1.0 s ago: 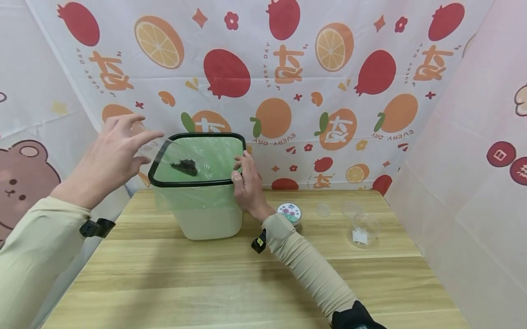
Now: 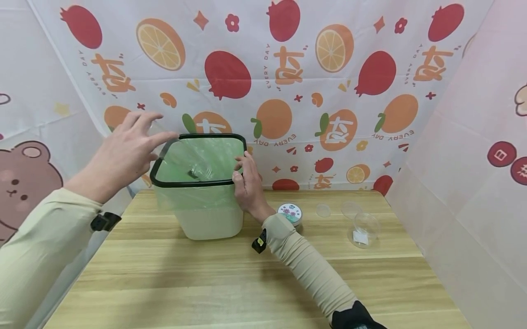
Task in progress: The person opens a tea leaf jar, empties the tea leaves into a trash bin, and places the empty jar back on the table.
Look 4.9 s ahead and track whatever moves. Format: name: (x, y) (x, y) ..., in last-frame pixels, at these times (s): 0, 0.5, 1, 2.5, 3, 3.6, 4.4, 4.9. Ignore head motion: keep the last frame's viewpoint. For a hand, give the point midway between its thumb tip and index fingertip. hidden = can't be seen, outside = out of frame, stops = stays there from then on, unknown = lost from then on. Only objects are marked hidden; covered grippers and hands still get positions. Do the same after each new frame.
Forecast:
tall clear plastic jar: (179, 159) (180, 155) (184, 153) (166, 125) (145, 129) (168, 142) (264, 199) (294, 211)
left hand: (149, 147) (148, 142) (151, 144) (132, 142) (138, 151) (175, 168) (256, 211) (284, 224)
right hand: (222, 172) (222, 171) (223, 171) (221, 171) (218, 167) (229, 157) (286, 177) (320, 191)

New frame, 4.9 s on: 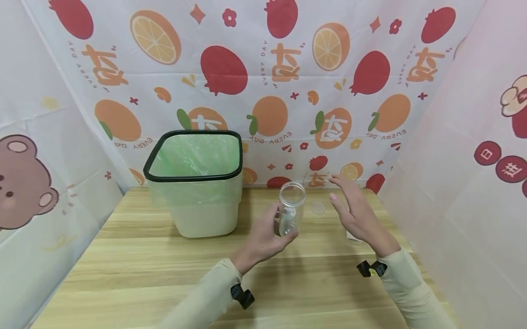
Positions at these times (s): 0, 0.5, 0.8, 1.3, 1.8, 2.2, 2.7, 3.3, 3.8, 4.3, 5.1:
tall clear plastic jar: (291, 207) (315, 209) (321, 210) (320, 211) (326, 210) (331, 211) stops
left hand: (280, 221) (299, 219) (305, 218) (305, 219) (310, 219) (312, 220) (312, 226) (287, 230) (245, 239) (210, 248) (193, 247)
right hand: (316, 188) (339, 196) (346, 201) (353, 204) (357, 207) (360, 207) (366, 203) (347, 199) (321, 197) (288, 200) (272, 211)

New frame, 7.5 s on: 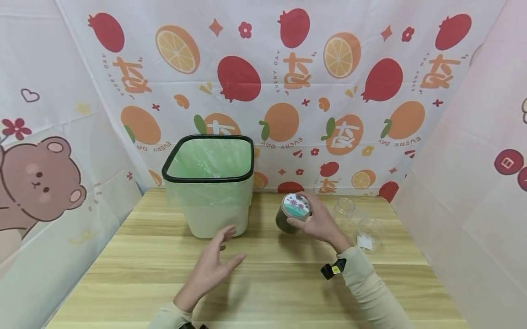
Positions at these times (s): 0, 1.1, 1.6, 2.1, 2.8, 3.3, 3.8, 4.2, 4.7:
short clear tea jar: (291, 218) (278, 225) (273, 228) (272, 231) (270, 232) (271, 239) stops
floral patterned jar lid: (296, 206) (285, 214) (281, 217) (281, 220) (279, 223) (280, 231) stops
left hand: (226, 241) (258, 228) (263, 229) (262, 231) (262, 232) (263, 239) (261, 238) (263, 240) (263, 243)
right hand: (277, 209) (266, 216) (263, 220) (261, 223) (262, 226) (264, 234) (263, 216) (265, 220) (259, 226)

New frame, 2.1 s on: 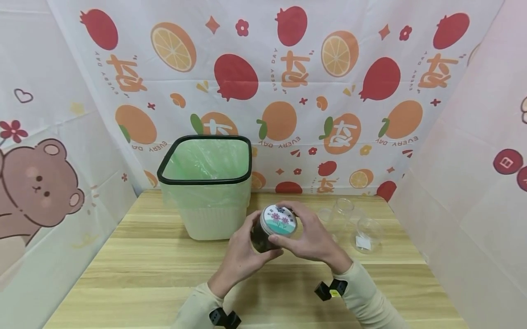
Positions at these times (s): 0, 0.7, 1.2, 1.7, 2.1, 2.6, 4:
short clear tea jar: (270, 231) (267, 233) (269, 240) (267, 239) (268, 240) (266, 242) (266, 244)
floral patterned jar lid: (279, 220) (277, 223) (278, 231) (277, 229) (278, 229) (277, 228) (279, 237)
left hand: (260, 232) (260, 233) (260, 240) (259, 239) (261, 241) (261, 244) (258, 244)
right hand: (259, 223) (259, 227) (261, 235) (260, 217) (262, 221) (257, 226) (255, 243)

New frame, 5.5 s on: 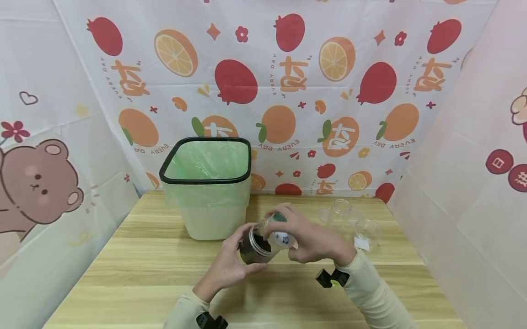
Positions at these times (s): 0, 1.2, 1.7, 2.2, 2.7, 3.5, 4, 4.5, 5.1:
short clear tea jar: (258, 245) (250, 244) (251, 245) (249, 244) (247, 243) (237, 239) (225, 234) (214, 235) (193, 221)
floral patterned jar lid: (281, 233) (287, 196) (290, 206) (288, 209) (289, 212) (297, 205) stops
left hand: (249, 246) (237, 247) (238, 248) (237, 247) (235, 246) (226, 243) (211, 237) (200, 238) (179, 225)
right hand: (266, 245) (272, 199) (275, 208) (274, 211) (274, 195) (256, 154) (234, 151) (223, 155) (230, 156)

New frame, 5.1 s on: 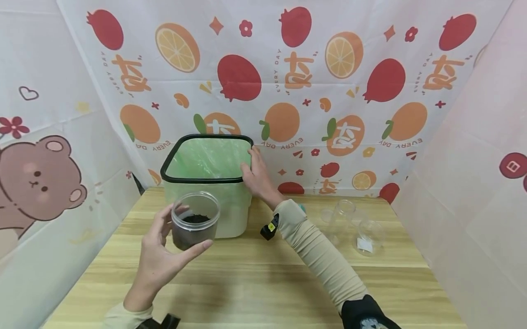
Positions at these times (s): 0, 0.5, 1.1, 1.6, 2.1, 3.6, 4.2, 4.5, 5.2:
short clear tea jar: (194, 221) (170, 188) (166, 155) (172, 150) (176, 148) (191, 152) (193, 153) (195, 154) (198, 153)
left hand: (180, 225) (154, 191) (154, 156) (156, 149) (159, 146) (171, 144) (174, 143) (177, 142) (183, 142)

